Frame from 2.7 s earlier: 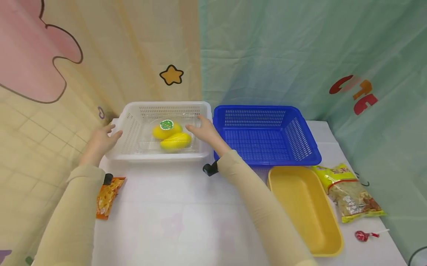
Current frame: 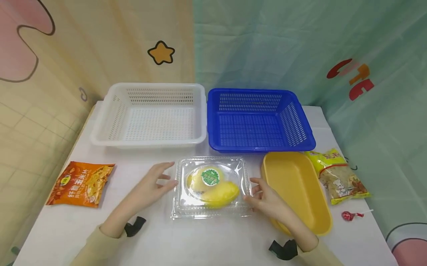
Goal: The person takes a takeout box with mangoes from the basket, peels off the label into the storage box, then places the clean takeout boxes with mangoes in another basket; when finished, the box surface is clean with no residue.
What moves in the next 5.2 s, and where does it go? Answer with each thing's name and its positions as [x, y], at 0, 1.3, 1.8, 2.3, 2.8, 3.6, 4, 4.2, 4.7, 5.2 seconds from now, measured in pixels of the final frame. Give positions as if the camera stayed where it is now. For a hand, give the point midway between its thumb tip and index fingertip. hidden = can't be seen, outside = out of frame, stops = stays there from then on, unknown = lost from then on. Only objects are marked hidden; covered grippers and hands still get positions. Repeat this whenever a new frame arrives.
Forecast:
round green and white label sticker: [210, 177] [210, 177] [210, 178] [219, 171] [280, 177] [280, 182] stops
right hand: [245, 190] [203, 176] [204, 174] [223, 166] [283, 174] [285, 174] [308, 137] [314, 124] [309, 121] [307, 121]

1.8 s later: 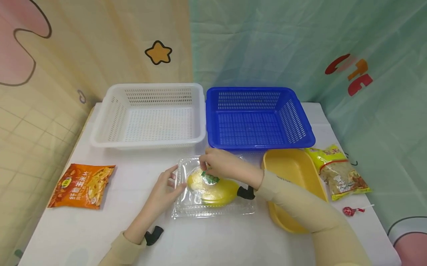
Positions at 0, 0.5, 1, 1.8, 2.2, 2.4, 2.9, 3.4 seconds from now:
round green and white label sticker: [210, 177] [219, 170] [281, 175] [281, 180] stops
right hand: [204, 173] [223, 165] [283, 172] [285, 171] [308, 134] [313, 121] [308, 118] [306, 118]

